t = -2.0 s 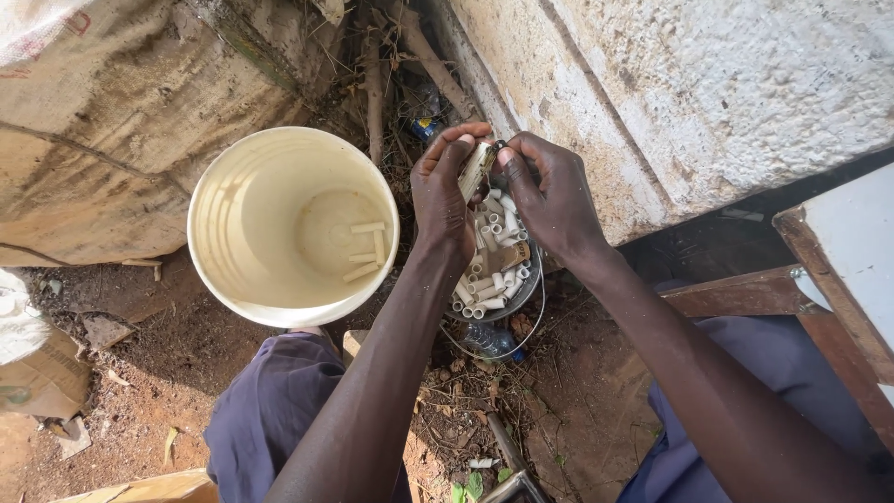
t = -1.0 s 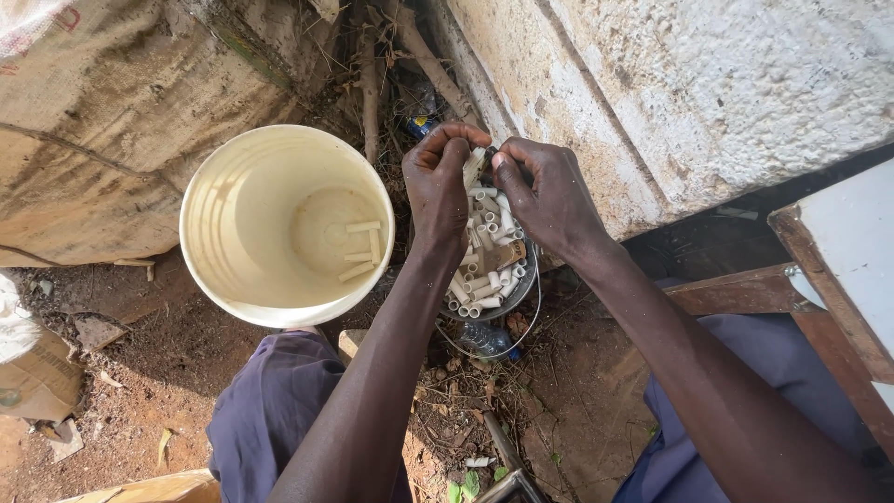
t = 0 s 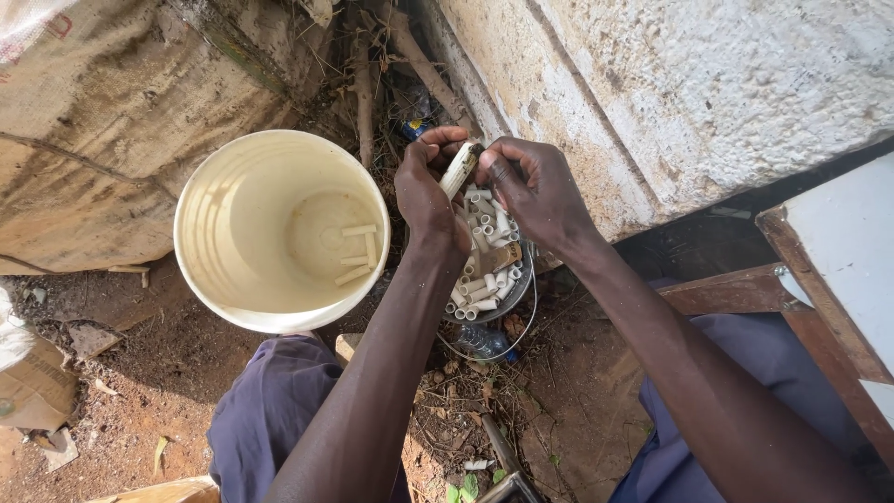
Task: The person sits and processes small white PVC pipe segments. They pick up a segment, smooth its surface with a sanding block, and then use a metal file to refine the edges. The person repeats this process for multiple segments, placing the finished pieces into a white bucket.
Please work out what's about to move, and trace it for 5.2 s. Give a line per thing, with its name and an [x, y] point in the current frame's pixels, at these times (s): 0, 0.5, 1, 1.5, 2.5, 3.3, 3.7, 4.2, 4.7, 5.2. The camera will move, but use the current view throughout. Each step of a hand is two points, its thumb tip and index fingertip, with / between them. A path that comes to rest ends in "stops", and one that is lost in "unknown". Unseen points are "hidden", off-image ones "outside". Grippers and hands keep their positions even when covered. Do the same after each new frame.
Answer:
short white PVC pipe segment: [460, 169] [463, 171] [463, 175] [472, 171] [457, 180] [484, 177] [485, 178] [485, 177] hidden hidden
metal hacksaw blade: [479, 149] [482, 147] [522, 257] [552, 264] [528, 270] [529, 276] stops
left hand: [435, 154]/[462, 136] [443, 155]/[467, 134] [437, 157]/[462, 138] [461, 135]/[466, 127] [450, 154]/[467, 169] [466, 133]/[489, 142] [466, 133]/[478, 143] [467, 131]/[484, 140] [475, 147]/[506, 153] [483, 152]/[497, 169]
right hand: [487, 151]/[479, 186] [489, 146]/[477, 180] [489, 151]/[473, 188] [519, 146]/[496, 171] [497, 166]/[484, 172] [507, 154]/[500, 161] [504, 158]/[498, 165] [503, 163]/[497, 166] [507, 162]/[500, 169] [515, 163]/[508, 167]

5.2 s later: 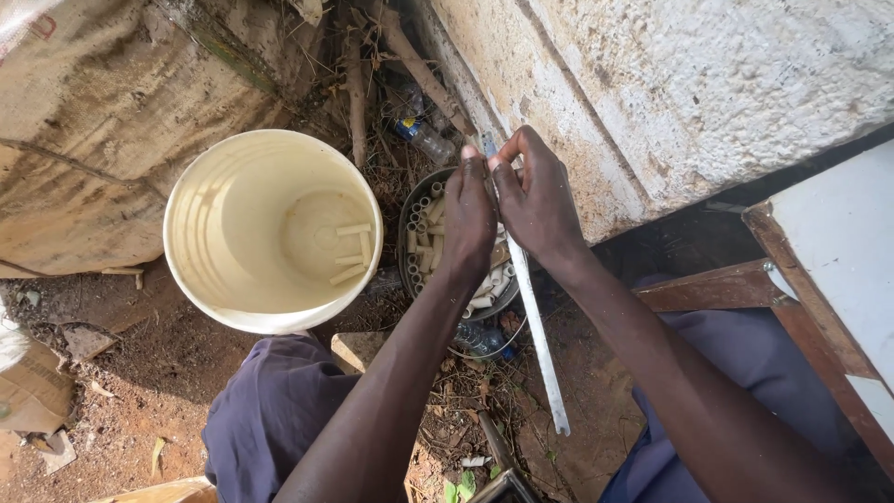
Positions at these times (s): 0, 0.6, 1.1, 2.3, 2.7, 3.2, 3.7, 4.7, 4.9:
short white PVC pipe segment: hidden [483, 176] [485, 178] [482, 172] [479, 171] [475, 169] [481, 169] [467, 169] [464, 169]
metal hacksaw blade: [522, 279] [528, 271] [517, 273] [520, 271] [519, 288] [521, 264] [513, 260] [514, 280] [518, 247]
left hand: [472, 150]/[488, 167] [468, 133]/[482, 156] [479, 134]/[497, 159] [462, 135]/[477, 152] [464, 131]/[474, 153] [456, 118]/[468, 142] [457, 126]/[471, 144] [471, 122]/[476, 138] [440, 137]/[477, 164]
right hand: [506, 161]/[498, 165] [505, 155]/[496, 159] [503, 156]/[493, 160] [501, 152]/[492, 159] [501, 166]/[490, 175] [503, 147]/[493, 154] [500, 146]/[491, 154] [496, 164]/[487, 172] [516, 148]/[508, 149]

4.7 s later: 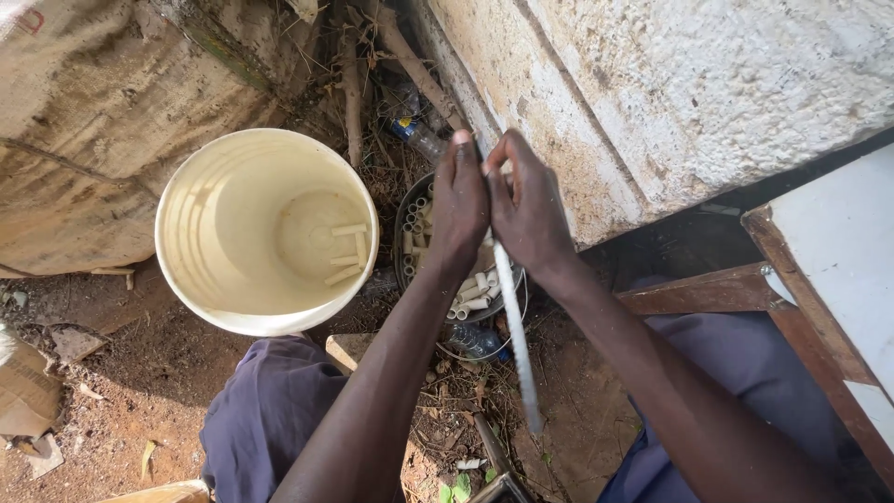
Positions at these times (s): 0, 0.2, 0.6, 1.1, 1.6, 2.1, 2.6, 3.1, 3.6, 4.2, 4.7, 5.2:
metal hacksaw blade: [508, 285] [513, 252] [488, 212] [476, 132] [483, 130] [485, 250] [525, 245] [449, 159] [458, 153] [463, 151] [500, 311] [462, 243]
left hand: [468, 126]/[472, 142] [436, 141]/[472, 168] [447, 137]/[478, 164] [459, 138]/[480, 165] [463, 152]/[490, 160] [456, 135]/[466, 141] [452, 151]/[479, 175] [409, 156]/[438, 160] [409, 141]/[461, 153] [402, 151]/[455, 175] [454, 245]/[450, 251] [459, 262]/[455, 259]
right hand: [491, 169]/[482, 177] [512, 152]/[503, 154] [520, 128]/[511, 136] [502, 147]/[492, 154] [503, 141]/[500, 148] [501, 146]/[489, 163] [491, 152]/[481, 163] [465, 168]/[462, 192] [474, 158]/[470, 182] [473, 153]/[470, 178] [481, 260]/[483, 261] [477, 270]/[479, 274]

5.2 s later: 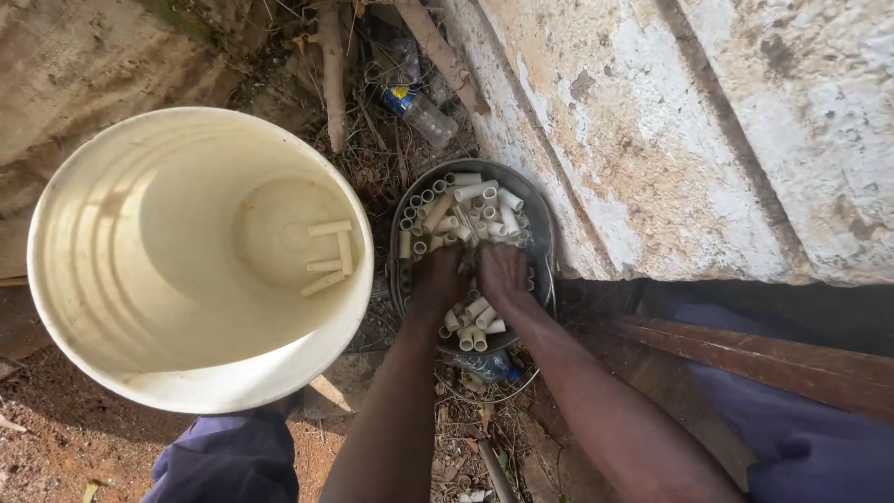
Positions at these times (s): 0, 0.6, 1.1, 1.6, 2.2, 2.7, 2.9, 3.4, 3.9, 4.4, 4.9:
short white PVC pipe segment: hidden hidden [523, 241] [517, 215] [526, 207] [530, 204] [531, 206] [567, 197] [604, 214] [604, 232] [606, 209]
metal hacksaw blade: [468, 232] [525, 313] [635, 300] [583, 160] [575, 166] [680, 367] [596, 171] [591, 334] [634, 335] [628, 349] [655, 350]
left hand: [470, 267]/[464, 261] [459, 231]/[472, 232] [524, 207]/[550, 208] [516, 176]/[561, 174] [529, 170]/[543, 160] [521, 149]/[544, 160] [520, 148]/[552, 164] [563, 162]/[587, 161] [615, 152]/[622, 157] [613, 174]/[612, 186] [601, 151]/[609, 158]
right hand: [486, 266]/[488, 270] [476, 216]/[465, 249] [593, 173]/[563, 223] [604, 174]/[590, 185] [603, 181]/[581, 195] [620, 188]/[589, 207] [603, 176]/[580, 201] [621, 148]/[596, 181] [641, 126]/[605, 171] [654, 125]/[615, 180] [692, 125]/[630, 181]

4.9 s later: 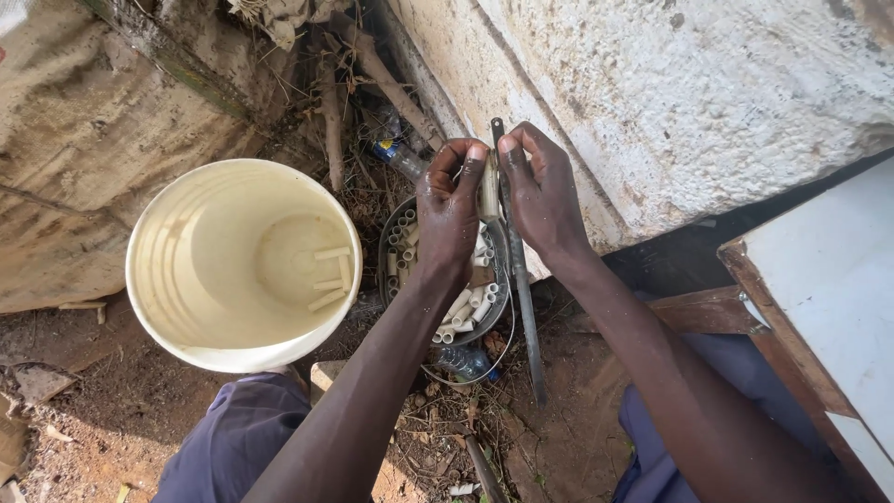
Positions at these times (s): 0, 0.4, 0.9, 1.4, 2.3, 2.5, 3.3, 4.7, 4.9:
short white PVC pipe segment: [489, 186] [467, 187] [464, 184] [482, 182] [486, 185] [486, 182] [486, 198] [442, 182] [435, 185]
metal hacksaw blade: [518, 260] [534, 249] [520, 257] [513, 271] [513, 280] [512, 269] [508, 284] [442, 170] [427, 190]
left hand: [478, 152]/[488, 158] [441, 141]/[471, 160] [457, 156]/[471, 158] [476, 148]/[483, 154] [478, 149]/[488, 156] [477, 149]/[486, 155] [477, 157]/[484, 164] [387, 143]/[448, 148] [369, 152]/[444, 152]
right hand: [509, 132]/[491, 165] [499, 139]/[490, 166] [495, 151]/[480, 175] [507, 140]/[498, 172] [506, 141]/[493, 174] [511, 137]/[494, 169] [502, 157]/[490, 185] [455, 179]/[448, 198] [437, 198]/[433, 215]

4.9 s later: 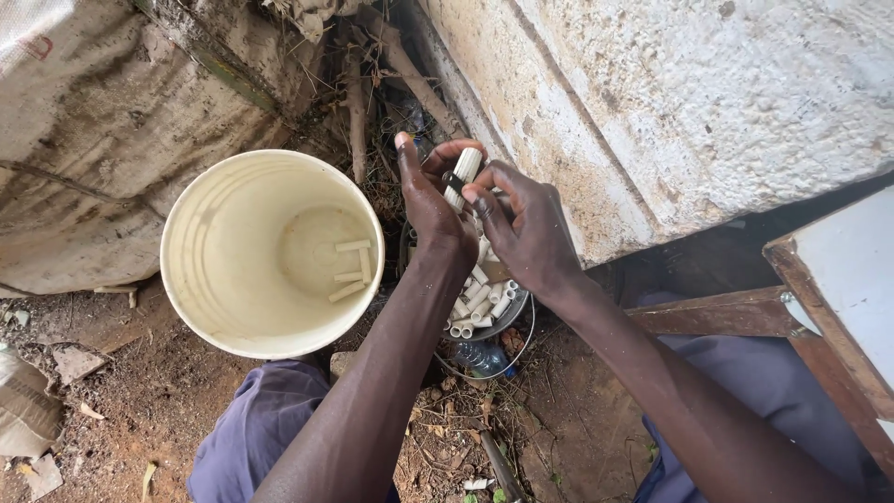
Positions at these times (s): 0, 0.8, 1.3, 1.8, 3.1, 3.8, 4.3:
metal hacksaw blade: [457, 183] [473, 161] [476, 184] [581, 242] [579, 231] [574, 236] [572, 239]
left hand: [397, 145]/[472, 146] [388, 144]/[484, 150] [401, 140]/[484, 144] [400, 137]/[487, 148] [408, 121]/[497, 147] stops
right hand: [466, 191]/[461, 208] [484, 171]/[479, 188] [481, 186]/[476, 196] [486, 188]/[481, 196] [491, 177]/[484, 186] [485, 197]/[476, 210] [484, 191]/[475, 203]

